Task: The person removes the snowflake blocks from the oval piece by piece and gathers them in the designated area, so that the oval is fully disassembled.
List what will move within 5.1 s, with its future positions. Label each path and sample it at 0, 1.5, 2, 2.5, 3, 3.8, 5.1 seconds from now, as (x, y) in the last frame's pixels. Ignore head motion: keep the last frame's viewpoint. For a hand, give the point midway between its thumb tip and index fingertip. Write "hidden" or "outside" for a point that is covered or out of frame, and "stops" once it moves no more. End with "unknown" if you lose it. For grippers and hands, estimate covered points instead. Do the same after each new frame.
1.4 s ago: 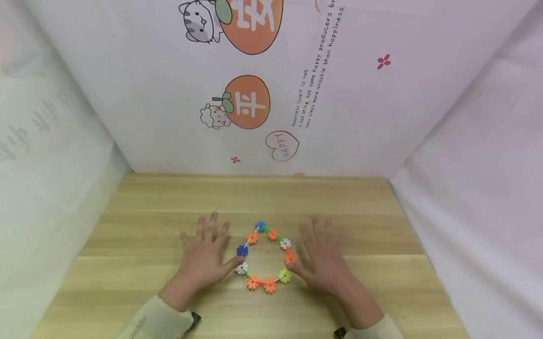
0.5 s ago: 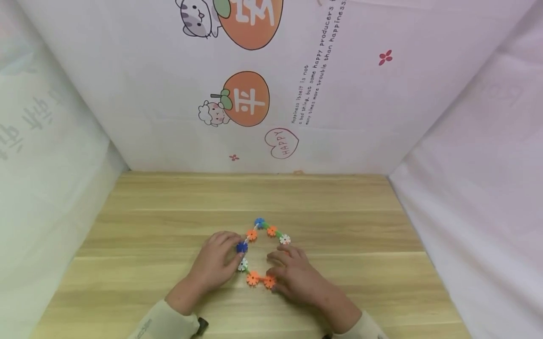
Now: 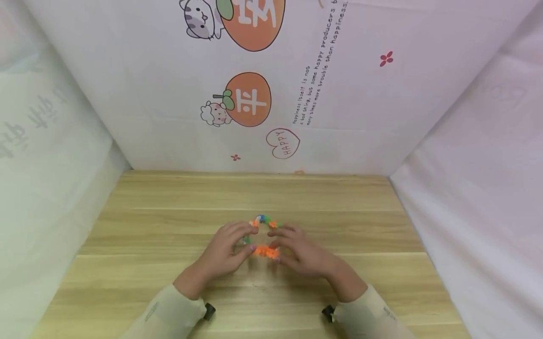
multicolored snowflake block chain: (264, 237) (270, 219) (269, 222) (272, 227) (269, 229) stops
orange snowflake block: (266, 250) (274, 210) (285, 206) (283, 211) (286, 213) (283, 218) (254, 212)
orange snowflake block: (273, 253) (281, 208) (292, 205) (291, 210) (293, 211) (289, 214) (296, 211)
left hand: (263, 241) (270, 209) (262, 207) (276, 236) (277, 243) (284, 217) (255, 213)
right hand: (277, 255) (276, 211) (286, 207) (286, 212) (287, 213) (282, 217) (304, 213)

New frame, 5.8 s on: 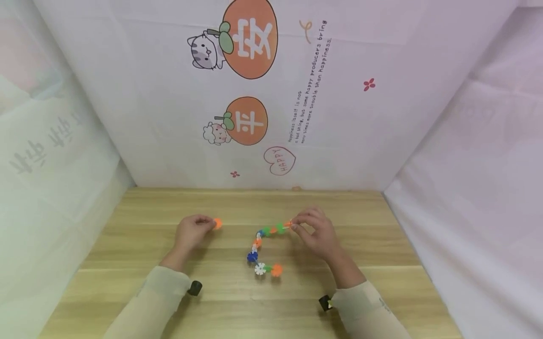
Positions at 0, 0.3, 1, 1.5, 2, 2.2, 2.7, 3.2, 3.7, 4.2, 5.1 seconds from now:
orange snowflake block: (288, 223) (289, 224) (288, 223) (286, 224) (282, 224) (282, 223) (276, 226) (274, 227) (272, 227) (259, 218) (236, 221)
left hand: (220, 222) (214, 225) (214, 226) (223, 223) (260, 226) (272, 227) (281, 228) (278, 229) (276, 229) (263, 220) (239, 221)
right hand: (297, 226) (297, 226) (295, 226) (294, 226) (291, 225) (288, 226) (283, 228) (285, 230) (283, 232) (291, 229) (290, 230)

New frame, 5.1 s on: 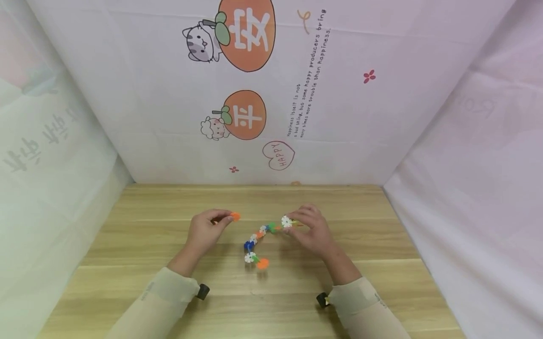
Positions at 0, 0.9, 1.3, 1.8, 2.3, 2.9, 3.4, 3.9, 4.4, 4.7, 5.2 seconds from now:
orange snowflake block: (235, 217) (212, 216) (204, 219) (203, 221) (203, 221) (203, 222) hidden hidden hidden (203, 222) (203, 222)
white snowflake block: (286, 221) (287, 222) (288, 222) (287, 222) (285, 223) (285, 223) (285, 223) (283, 223) (278, 224) (277, 225) (273, 227)
yellow snowflake block: (294, 223) (296, 223) (296, 223) (296, 223) (294, 224) (294, 224) (294, 223) (292, 224) (288, 225) (285, 226) (282, 227)
left hand: (238, 217) (214, 216) (205, 218) (203, 220) (202, 221) (202, 222) (210, 221) (228, 219) (247, 219) (256, 221) (272, 225)
right hand: (290, 225) (291, 225) (291, 226) (291, 226) (289, 226) (288, 226) (288, 225) (286, 225) (282, 226) (280, 227) (276, 229)

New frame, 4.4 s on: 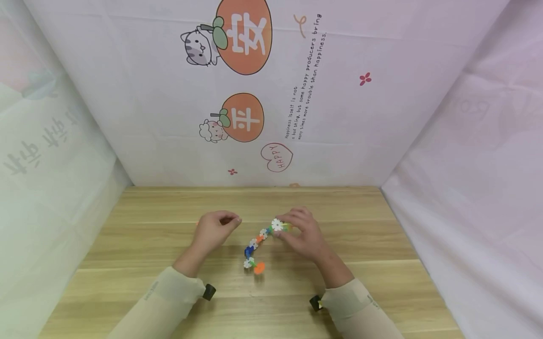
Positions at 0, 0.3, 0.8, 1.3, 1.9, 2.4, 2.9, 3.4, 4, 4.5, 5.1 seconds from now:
white snowflake block: (277, 225) (276, 226) (272, 227) (272, 227) (269, 226) (269, 227) (263, 225) (245, 217) (224, 217) (208, 218) (195, 221)
left hand: (245, 220) (255, 222) (270, 226) (274, 231) (271, 229) (271, 230) (264, 228) (246, 220) (225, 220) (210, 220) (197, 221)

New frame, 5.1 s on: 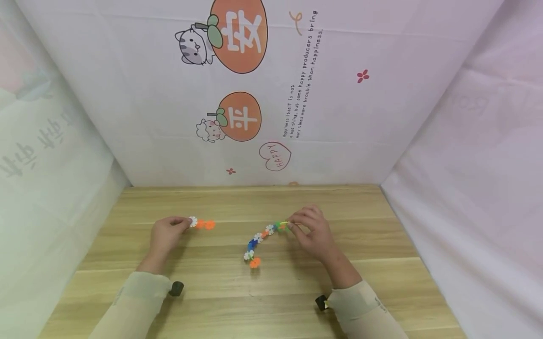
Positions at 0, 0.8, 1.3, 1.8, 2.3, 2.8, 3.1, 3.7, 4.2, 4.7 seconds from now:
yellow snowflake block: (285, 223) (285, 222) (284, 223) (283, 224) (283, 224) (280, 224) (276, 225) (272, 228) (269, 230) (267, 232)
left hand: (195, 221) (190, 223) (191, 224) (190, 226) (195, 222) (217, 217) (234, 223) (254, 233) (270, 235) (273, 235)
right hand: (293, 224) (293, 225) (292, 224) (292, 225) (290, 226) (287, 226) (284, 227) (281, 230) (279, 231) (277, 234)

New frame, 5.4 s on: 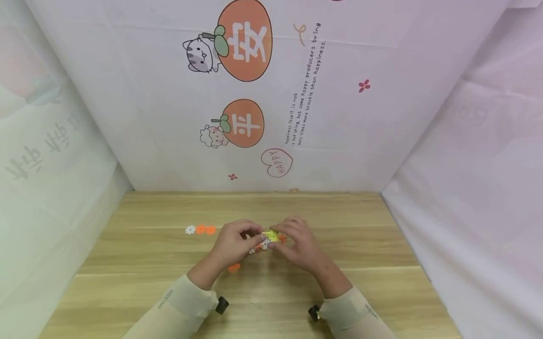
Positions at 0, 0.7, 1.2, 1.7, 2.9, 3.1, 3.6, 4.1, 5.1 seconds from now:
yellow snowflake block: (264, 234) (264, 236) (264, 236) (247, 226) (211, 223) (207, 223) (196, 226) (185, 226) (180, 229)
left hand: (271, 237) (269, 240) (268, 240) (252, 228) (213, 226) (208, 226) (197, 228) (186, 227) (180, 230)
right hand: (274, 238) (275, 240) (275, 240) (285, 236) stops

